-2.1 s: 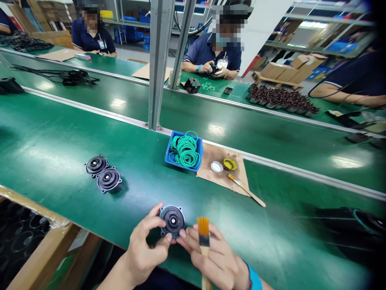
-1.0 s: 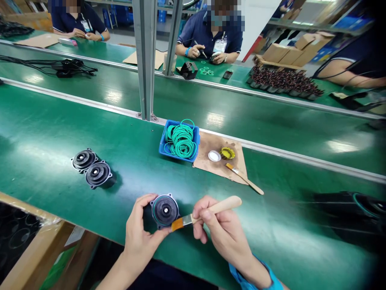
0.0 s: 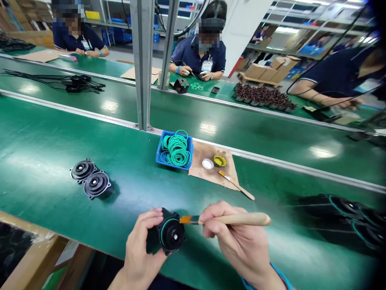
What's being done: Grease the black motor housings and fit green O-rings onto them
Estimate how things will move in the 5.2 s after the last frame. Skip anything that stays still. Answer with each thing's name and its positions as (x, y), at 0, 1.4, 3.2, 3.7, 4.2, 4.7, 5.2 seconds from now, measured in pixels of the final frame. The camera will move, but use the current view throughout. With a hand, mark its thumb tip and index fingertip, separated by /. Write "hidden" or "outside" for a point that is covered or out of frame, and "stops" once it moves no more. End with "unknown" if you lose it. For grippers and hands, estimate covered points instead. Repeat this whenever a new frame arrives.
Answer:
wooden brush with orange bristles: (222, 219) (202, 237) (287, 166) (192, 146) (202, 165) (186, 214) (184, 205)
black motor housing: (170, 232) (170, 227) (303, 204) stops
black motor housing: (98, 185) (98, 185) (105, 193) (160, 216) (160, 220) stops
green rubber O-ring: hidden hidden hidden hidden (177, 180) (159, 219) (162, 219)
left hand: (172, 237)/(163, 222) (166, 232)/(166, 221) (124, 196)/(95, 179) (161, 229)/(150, 199) (161, 232)/(151, 206) (168, 241)/(158, 210) (158, 223)/(159, 205)
right hand: (203, 218)/(198, 234) (184, 232)/(185, 244) (266, 175)/(273, 173) (186, 149)/(185, 152) (180, 167)/(193, 172) (168, 240)/(180, 226) (170, 222)/(177, 217)

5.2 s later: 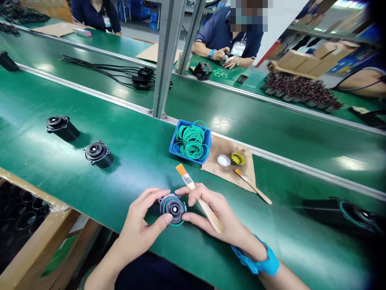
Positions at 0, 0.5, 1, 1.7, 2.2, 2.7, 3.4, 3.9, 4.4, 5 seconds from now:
wooden brush with orange bristles: (200, 199) (197, 195) (200, 217) (202, 219) (198, 239) (254, 217) (222, 207) (221, 200) (240, 220) (227, 252)
black motor housing: (173, 209) (174, 211) (175, 212) (177, 212) (176, 213) (174, 211) (175, 209) (178, 219) (186, 227) (188, 225)
green rubber O-ring: (174, 209) (174, 208) (174, 211) (176, 210) (176, 210) (174, 208) (174, 208) (178, 218) (188, 228) (192, 225)
left hand: (169, 212)/(171, 195) (165, 197)/(171, 194) (172, 235)/(168, 205) (172, 226)/(167, 212) (168, 219)/(171, 224) (180, 221)/(166, 192) (180, 222)/(168, 196) (184, 231)/(173, 203) (184, 228)/(182, 213) (184, 224)/(186, 211)
right hand: (182, 214)/(190, 209) (183, 203)/(186, 203) (182, 227)/(188, 224) (183, 227)/(190, 225) (191, 233)/(188, 242) (260, 219)/(227, 218) (216, 201)/(211, 232) (210, 196)/(207, 225) (232, 215)/(224, 244) (211, 241)/(203, 255)

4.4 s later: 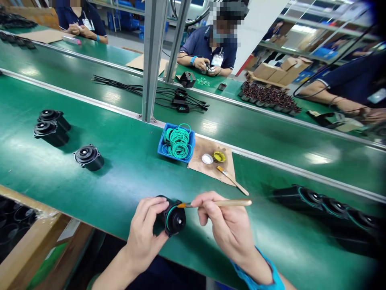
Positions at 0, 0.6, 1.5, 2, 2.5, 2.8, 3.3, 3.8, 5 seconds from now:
wooden brush with orange bristles: (214, 204) (203, 231) (220, 219) (259, 204) (321, 191) (257, 160) (216, 135) (180, 184) (211, 200)
black motor housing: (173, 217) (175, 217) (168, 215) (230, 200) (284, 187) (280, 191) stops
black motor housing: (89, 158) (89, 158) (89, 158) (89, 158) (89, 158) (106, 169) (153, 201) (159, 206) (161, 205)
green rubber O-ring: (175, 219) (178, 217) (169, 216) (236, 198) (271, 191) (288, 187) stops
left hand: (172, 220)/(169, 207) (172, 217)/(173, 205) (175, 238)/(165, 199) unknown
right hand: (207, 199)/(203, 227) (191, 224)/(185, 236) (201, 239)/(197, 221) (221, 210)/(244, 206) (281, 179)/(287, 187) (234, 157)/(238, 163) (201, 141)/(201, 145) (162, 191)/(176, 195) unknown

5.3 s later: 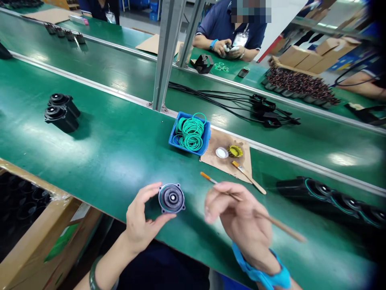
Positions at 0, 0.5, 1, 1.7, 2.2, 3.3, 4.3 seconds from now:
wooden brush with orange bristles: (247, 205) (216, 202) (214, 196) (214, 196) (211, 187) (213, 236) (219, 220)
black motor housing: (171, 198) (171, 197) (171, 198) (170, 198) (174, 205) (180, 209) (189, 219)
green rubber O-ring: (171, 197) (171, 197) (171, 197) (170, 197) (174, 205) (184, 209) (189, 219)
left hand: (171, 209)/(161, 191) (176, 211)/(163, 185) (176, 211)/(163, 187) (175, 211)/(163, 187) (178, 218)/(168, 190) (184, 213)/(179, 199) (185, 240)/(173, 195)
right hand: (239, 202)/(213, 188) (205, 197)/(207, 205) (195, 191)/(201, 200) (196, 194)/(199, 206) (193, 185)/(194, 195) (192, 226)/(196, 234) (196, 279)/(210, 231)

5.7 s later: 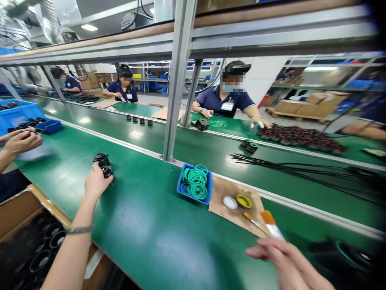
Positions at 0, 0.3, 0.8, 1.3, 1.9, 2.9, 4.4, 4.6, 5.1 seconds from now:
wooden brush with orange bristles: (275, 234) (214, 185) (200, 173) (194, 220) (200, 242) (208, 266) (214, 250) (213, 245) (217, 245)
black motor housing: (106, 172) (162, 225) (171, 241) (169, 240) (168, 237) (170, 235) (173, 237) (173, 237) (177, 247)
green rubber O-ring: hidden hidden hidden (176, 242) (175, 245) (176, 244) (176, 246) (176, 248) (181, 260)
left hand: (114, 175)/(104, 163) (167, 236)/(162, 213) (172, 260)/(172, 225) (177, 266)/(169, 230) (178, 265)/(171, 233) (175, 265)/(169, 244) (185, 267)/(169, 235) (185, 269)/(169, 235) (188, 285)/(175, 242)
right hand: (256, 233)/(246, 232) (204, 186)/(205, 192) (197, 175)/(195, 179) (178, 224)/(193, 226) (185, 258)/(192, 251) (187, 264)/(191, 270) (201, 241)/(198, 261) (200, 238)/(200, 264) (201, 242)/(196, 254)

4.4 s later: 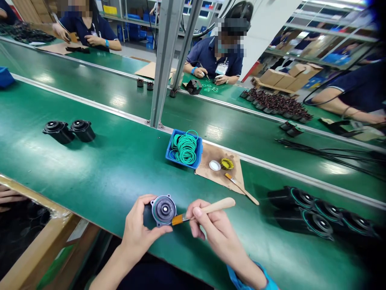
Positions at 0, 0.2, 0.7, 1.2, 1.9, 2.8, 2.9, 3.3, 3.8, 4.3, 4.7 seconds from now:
wooden brush with orange bristles: (203, 211) (202, 206) (208, 207) (220, 215) (206, 244) (215, 223) (209, 218) (210, 211) (205, 245) (256, 247) (241, 251)
black motor housing: (163, 210) (164, 210) (169, 220) (174, 226) (176, 223) (176, 224) (176, 224) (177, 224) (175, 222) (167, 221) (169, 228)
green rubber O-ring: (163, 209) (164, 210) (169, 220) (177, 228) (180, 224) (180, 225) (180, 225) (181, 225) (179, 223) (167, 220) (169, 228)
left hand: (172, 226)/(157, 200) (172, 227)/(157, 201) (175, 239)/(163, 207) (181, 236)/(170, 215) (183, 231)/(174, 215) (182, 233)/(172, 215) (183, 233)/(172, 215) (183, 233)/(173, 216) (179, 229)/(172, 213) (175, 241)/(162, 207) (175, 257)/(165, 212)
right hand: (192, 205)/(186, 220) (190, 202)/(187, 222) (192, 206)/(185, 216) (200, 209)/(197, 223) (187, 238)/(185, 248) (199, 219)/(197, 241) (197, 213)/(194, 233) (197, 208)/(196, 232) (188, 236)/(183, 249) (230, 233)/(215, 233) (227, 248)/(215, 256)

